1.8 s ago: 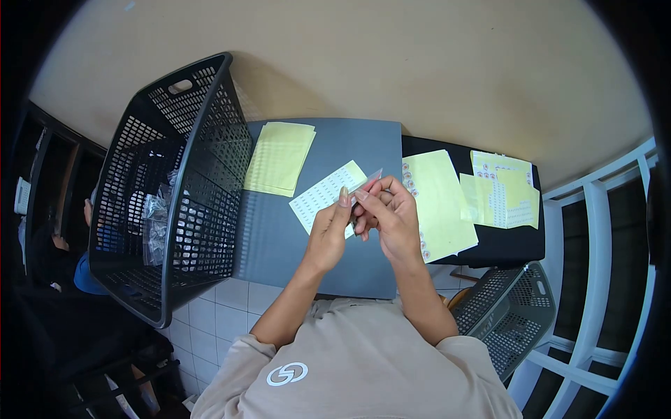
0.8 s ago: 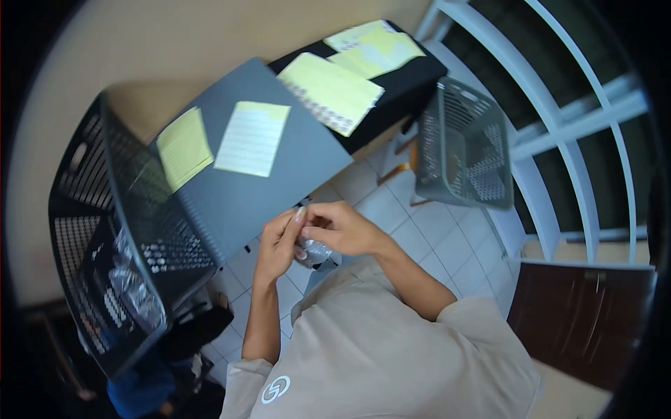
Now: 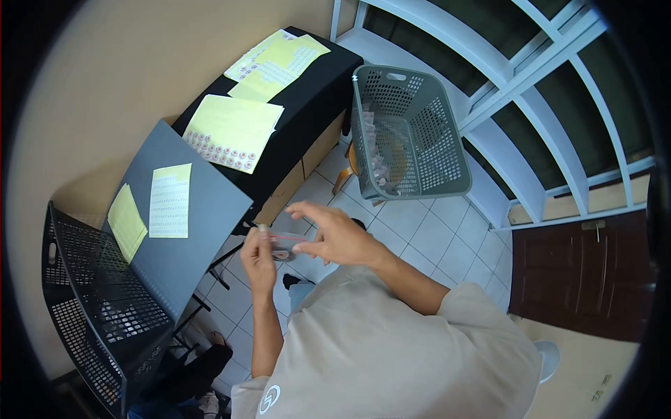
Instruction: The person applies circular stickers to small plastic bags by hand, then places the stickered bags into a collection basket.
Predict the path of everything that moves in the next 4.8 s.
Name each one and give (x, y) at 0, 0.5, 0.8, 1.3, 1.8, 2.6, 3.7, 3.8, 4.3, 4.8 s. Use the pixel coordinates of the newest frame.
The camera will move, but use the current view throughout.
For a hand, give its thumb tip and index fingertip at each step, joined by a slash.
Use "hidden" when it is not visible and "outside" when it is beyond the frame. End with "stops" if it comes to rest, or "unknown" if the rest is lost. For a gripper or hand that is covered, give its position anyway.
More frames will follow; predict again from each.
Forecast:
small clear bag of metal parts: (283, 247) (404, 150) (409, 173) (397, 196) (392, 142) (382, 121) (380, 114) stops
small clear bag of metal parts: hidden hidden hidden hidden hidden hidden (381, 181) (380, 181) (372, 170) (373, 168)
left hand: (263, 230)/(275, 238) (359, 171)/(353, 167) (332, 152)/(329, 156) (364, 185)/(364, 188) (379, 179)/(373, 174) (377, 178)/(372, 173) stops
right hand: (300, 239)/(299, 231) (418, 146)/(412, 148) (415, 167)/(412, 168) (403, 195)/(400, 195) (395, 140)/(393, 140) (386, 116)/(384, 116) (383, 159)/(384, 167) (385, 168)/(387, 173) (377, 165)/(380, 169) (376, 165)/(378, 163)

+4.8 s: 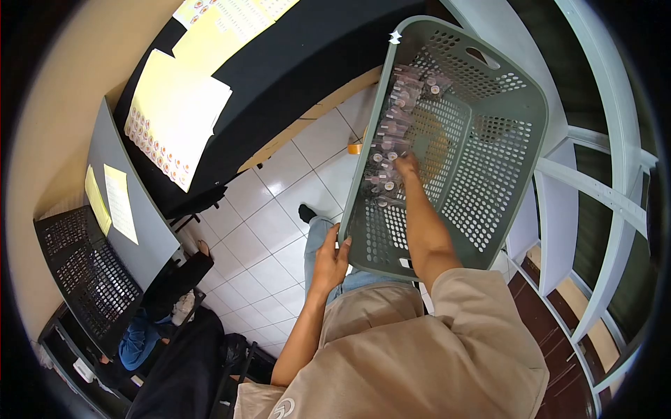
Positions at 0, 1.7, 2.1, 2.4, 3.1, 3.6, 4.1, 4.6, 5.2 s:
small clear bag of metal parts: (391, 160) (375, 185) (374, 180) (384, 182) hidden hidden hidden hidden hidden
left hand: (348, 240)/(342, 224) (348, 240)/(343, 224) (349, 239)/(343, 226) (349, 241)/(343, 226) (251, 280)/(246, 266) (138, 402)/(124, 389) (92, 298)/(90, 291) (114, 280)/(109, 264) (56, 347)/(53, 344)
right hand: (398, 156)/(403, 153) (387, 180)/(383, 177) (377, 168)/(374, 161) (401, 183)/(406, 172) (400, 159)/(406, 153) (320, 109)/(330, 97) (180, 241)/(182, 235) (263, 299)/(264, 294) (118, 260)/(116, 251)

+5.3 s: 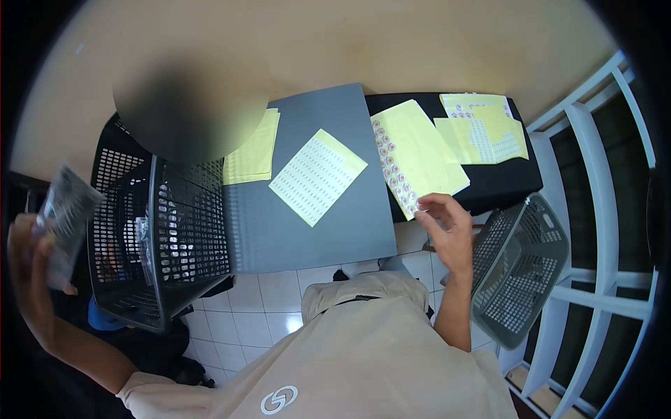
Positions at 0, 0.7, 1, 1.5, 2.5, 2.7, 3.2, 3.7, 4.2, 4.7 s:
small clear bag of metal parts: (65, 222) (432, 150) (438, 178) (422, 215) (358, 209) (345, 204) (307, 193) (296, 191) (304, 189) (300, 184)
left hand: (49, 242)/(44, 226) (408, 141)/(409, 139) (430, 167)/(431, 173) (412, 194)/(412, 203) (325, 201)/(333, 197) (314, 197)/(322, 194) (286, 183)/(291, 182) (278, 181)/(282, 178) (287, 179)/(295, 174) (285, 175)/(296, 170)
right hand: (419, 216)/(424, 201) (443, 173)/(442, 160) (443, 182)/(440, 173) (428, 203)/(427, 205) (392, 148)/(397, 145) (392, 147)/(395, 147) (391, 146)/(398, 146) (393, 148)/(397, 149) (396, 146)/(399, 150) (399, 147)/(399, 152)

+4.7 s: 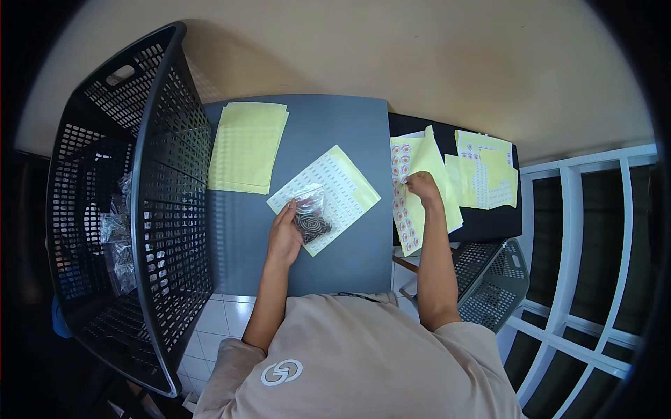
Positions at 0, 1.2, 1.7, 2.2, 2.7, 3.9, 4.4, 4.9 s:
small clear bag of metal parts: (309, 214) (314, 178) (315, 179) (306, 175) (317, 181) (307, 237) (312, 234) (316, 244)
round sticker: (404, 181) (327, 193) (325, 194) (327, 189) (325, 187) (308, 234) (313, 233) (312, 251)
left hand: (294, 201)/(306, 195) (284, 170)/(312, 151) (287, 173)/(310, 154) (276, 172)/(301, 154) (284, 177)/(312, 162) (291, 206)/(309, 202) (292, 209)/(309, 203) (302, 226)/(317, 225)
right hand: (408, 178)/(407, 183) (330, 193)/(349, 175) (329, 198)/(338, 191) (329, 191)/(336, 188) (325, 184)/(343, 170) (315, 234)/(307, 224) (310, 238)/(314, 222) (340, 226)/(344, 219)

